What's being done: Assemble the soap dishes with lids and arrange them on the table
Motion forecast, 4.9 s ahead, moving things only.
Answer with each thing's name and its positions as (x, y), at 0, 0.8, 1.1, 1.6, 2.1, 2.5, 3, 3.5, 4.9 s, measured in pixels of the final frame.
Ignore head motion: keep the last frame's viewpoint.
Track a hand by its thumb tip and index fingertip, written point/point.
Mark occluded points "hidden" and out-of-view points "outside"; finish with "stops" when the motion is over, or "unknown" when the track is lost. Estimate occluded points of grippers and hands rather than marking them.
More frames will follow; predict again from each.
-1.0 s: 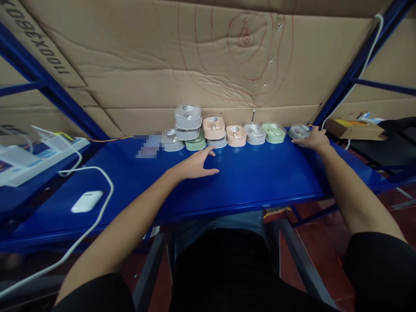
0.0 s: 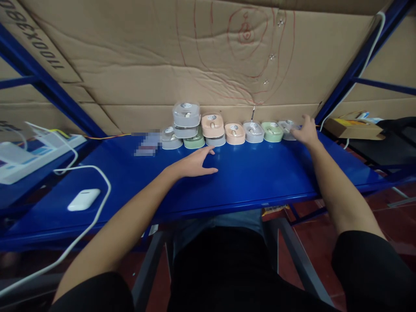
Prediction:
peach soap dish tray: (235, 134) (237, 155) (223, 165) (216, 160) (215, 162) (217, 161) (223, 178) (225, 176) (217, 178)
clear soap dish lid: (235, 130) (238, 152) (226, 162) (239, 143) (242, 154) (253, 154) (253, 154) (248, 152) (219, 173)
cream soap dish base: hidden hidden hidden (217, 170) (218, 173) (218, 172) (210, 157) stops
left hand: (217, 171)/(217, 149) (219, 172)/(217, 147) (218, 181)/(221, 148) (212, 174)/(212, 150) (210, 177)/(214, 148) (214, 177)/(216, 142) (208, 170)/(208, 143) stops

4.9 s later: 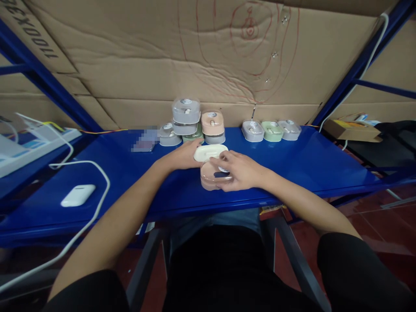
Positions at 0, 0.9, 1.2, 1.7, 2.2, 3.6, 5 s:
peach soap dish tray: (216, 176) (224, 160) (223, 162) (240, 147) (239, 146) (235, 132) (235, 132)
clear soap dish lid: (218, 171) (227, 156) (226, 159) (243, 145) (241, 143) (235, 128) (235, 128)
cream soap dish base: (210, 153) (222, 172) (222, 172) hidden hidden hidden hidden
peach soap dish tray: (213, 124) (213, 124) (213, 124) (213, 124) (213, 124) (208, 121) (207, 156)
clear soap dish lid: (213, 119) (213, 119) (213, 119) (213, 119) (213, 119) (208, 117) (239, 148)
left hand: (207, 166)/(208, 144) (222, 177)/(221, 143) (223, 176)/(222, 145) (217, 163)/(216, 146) (217, 163)/(217, 148) (216, 161)/(217, 153) (201, 169)/(204, 148)
right hand: (217, 187)/(208, 162) (225, 175)/(219, 147) (225, 178)/(217, 148) (231, 159)/(249, 139) (238, 162)/(247, 161) (205, 131)/(215, 117) (239, 159)/(239, 140)

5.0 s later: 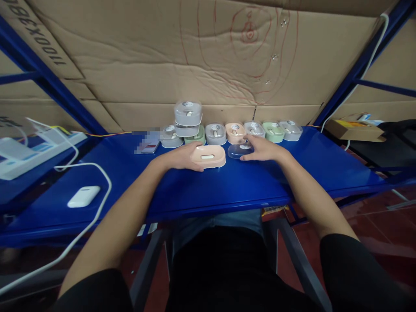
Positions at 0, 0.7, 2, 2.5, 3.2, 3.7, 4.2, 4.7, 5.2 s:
peach soap dish tray: (209, 157) (215, 159) (223, 171) (219, 171) (228, 152) (224, 159) (225, 159) (224, 152) (290, 113)
clear soap dish lid: (240, 149) (253, 151) (237, 148) (222, 165) (230, 148) (225, 156) (227, 156) (226, 148) (291, 109)
cream soap dish base: (211, 166) (215, 171) (206, 153) (204, 153) (214, 164) (229, 171) (231, 171) hidden hidden
left hand: (203, 170)/(206, 149) (211, 175)/(215, 143) (204, 166)/(204, 144) (204, 166)/(205, 146) (217, 174)/(217, 144) (226, 174)/(223, 145) (224, 175)/(220, 148) (213, 163)/(210, 138) (212, 155)/(209, 140)
right hand: (241, 160)/(240, 142) (214, 170)/(214, 150) (231, 165)/(224, 135) (222, 181)/(212, 151) (228, 166)/(223, 138) (224, 173)/(216, 146) (228, 175)/(222, 149) (226, 166)/(222, 137) (280, 121)/(300, 108)

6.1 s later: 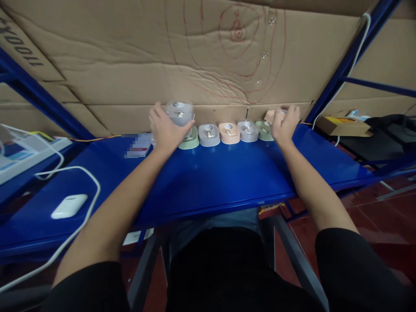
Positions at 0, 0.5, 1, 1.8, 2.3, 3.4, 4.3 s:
gray soap dish tray: (180, 114) (199, 127) (219, 161) (218, 163) (222, 162) (220, 171) (222, 159)
clear soap dish lid: (180, 109) (199, 122) (221, 156) (255, 150) (255, 150) (220, 165) (223, 154)
cream soap dish base: hidden hidden (224, 174) (217, 175) (198, 156) (201, 155) (224, 174)
left hand: (193, 120)/(169, 105) (206, 141)/(189, 115) (215, 177)/(217, 145) (212, 179)/(216, 146) (201, 169)/(202, 141) (199, 167)/(202, 146) (218, 179)/(217, 145)
right hand: (277, 109)/(278, 107) (226, 145)/(228, 126) (218, 173)/(213, 146) (221, 180)/(212, 148) (223, 178)/(214, 148) (221, 180)/(210, 155) (224, 173)/(215, 142)

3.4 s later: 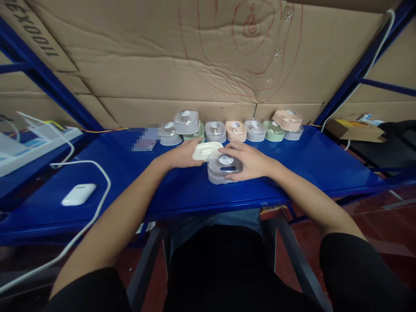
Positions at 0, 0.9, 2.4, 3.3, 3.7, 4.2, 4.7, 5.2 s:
gray soap dish tray: (225, 169) (228, 156) (263, 117) (265, 119) (269, 121) stops
clear soap dish lid: (226, 163) (229, 152) (264, 113) (266, 115) stops
cream soap dish base: (206, 152) (228, 172) hidden hidden hidden hidden hidden hidden
gray soap dish tray: (187, 122) (187, 122) (187, 122) (192, 120) (219, 143) (225, 162) (220, 160) (221, 155)
clear soap dish lid: (187, 116) (187, 116) (187, 116) (192, 116) (219, 137) (229, 153) (247, 151) (262, 152)
cream soap dish base: hidden hidden hidden hidden hidden (227, 174) (223, 173) (214, 168)
left hand: (204, 164)/(207, 143) (222, 176)/(222, 143) (202, 139)/(194, 121) (198, 130)/(183, 116) (212, 158)/(208, 131) (218, 177)/(221, 142) (212, 176)/(216, 143) (211, 173)/(214, 140)
right hand: (226, 178)/(215, 152) (229, 171)/(221, 139) (257, 124)/(270, 109) (261, 124)/(272, 113) (230, 155)/(229, 127) (229, 170)/(223, 140) (237, 168)/(232, 141) (222, 171)/(218, 144)

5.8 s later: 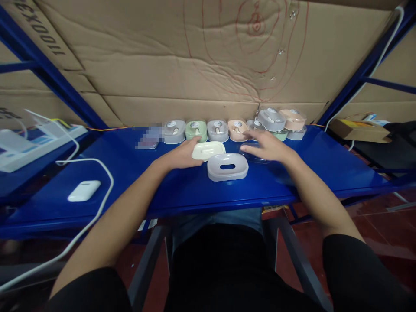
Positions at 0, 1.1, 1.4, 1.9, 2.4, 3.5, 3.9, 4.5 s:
gray soap dish tray: (228, 166) (224, 168) (224, 171) (228, 159) (226, 160) (246, 117) (246, 119) (248, 121)
clear soap dish lid: (259, 154) (225, 162) (225, 165) (229, 153) (228, 155) (246, 111) (247, 114) (248, 115)
cream soap dish base: (208, 151) (207, 150) (208, 151) (226, 172) (226, 171) hidden hidden hidden
green soap dish with clear lid: (196, 131) (196, 131) (196, 131) (196, 131) (196, 131) (196, 131) (200, 135) (198, 142)
left hand: (202, 164)/(204, 139) (203, 163)/(205, 140) (203, 164)/(206, 141) (224, 176)/(224, 144) (225, 174)/(224, 147) (205, 149)/(203, 132) (207, 146)/(198, 133) (199, 156)/(192, 139)
right hand: (239, 156)/(237, 140) (225, 180)/(217, 153) (227, 185)/(215, 154) (229, 173)/(222, 143) (227, 176)/(221, 144) (236, 125)/(248, 109) (232, 122)/(245, 112) (220, 148)/(220, 145)

